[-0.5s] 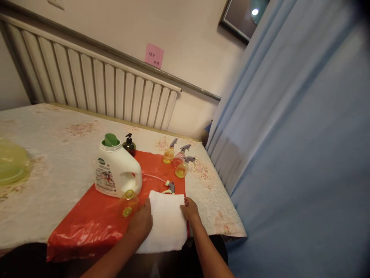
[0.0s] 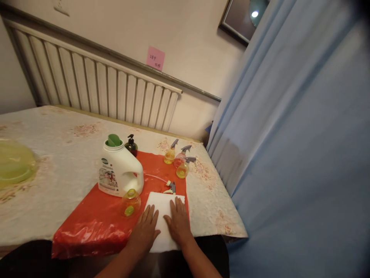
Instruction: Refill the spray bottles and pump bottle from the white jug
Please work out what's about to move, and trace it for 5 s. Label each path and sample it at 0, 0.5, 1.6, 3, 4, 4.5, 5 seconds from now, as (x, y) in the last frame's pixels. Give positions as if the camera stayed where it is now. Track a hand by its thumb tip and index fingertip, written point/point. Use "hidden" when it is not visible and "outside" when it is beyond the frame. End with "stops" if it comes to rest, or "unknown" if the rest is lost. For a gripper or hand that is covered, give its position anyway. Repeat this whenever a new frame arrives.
white jug with green spout: (119, 170) (119, 170) (119, 170) (118, 176) (107, 165) (125, 143) (160, 161)
open clear yellow bottle: (131, 203) (131, 203) (132, 205) (145, 204) (143, 201) (143, 198) (142, 197)
left hand: (154, 225)/(158, 210) (153, 229)/(157, 213) (133, 210)/(123, 194) (135, 216)/(140, 193) (135, 214)/(140, 192) (135, 209)/(137, 189) (137, 206)/(138, 188)
right hand: (168, 215)/(171, 201) (163, 216)/(169, 202) (156, 221)/(158, 207) (128, 178)/(130, 173) (115, 167)/(119, 161) (131, 144)/(138, 143) (166, 155)/(175, 157)

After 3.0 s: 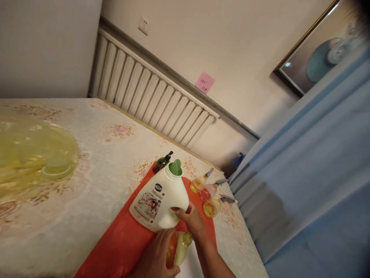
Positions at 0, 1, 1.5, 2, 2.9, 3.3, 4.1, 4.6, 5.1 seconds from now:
white jug with green spout: (160, 201) (157, 185) (188, 169) (225, 205) (230, 238) (224, 232) (238, 255) (242, 259) (244, 260)
open clear yellow bottle: (179, 247) (179, 244) (178, 238) (177, 235) (174, 228) stops
left hand: (169, 265)/(176, 230) (171, 265)/(176, 229) (170, 256)/(172, 222) (174, 252)/(173, 221) unknown
right hand: (176, 211)/(176, 202) (172, 196)/(173, 186) (202, 177)/(206, 175) (242, 203)/(245, 206) (243, 231)/(247, 235) (237, 218)/(241, 231) (241, 231)/(243, 240) (240, 235)/(246, 245) (240, 233)/(245, 243)

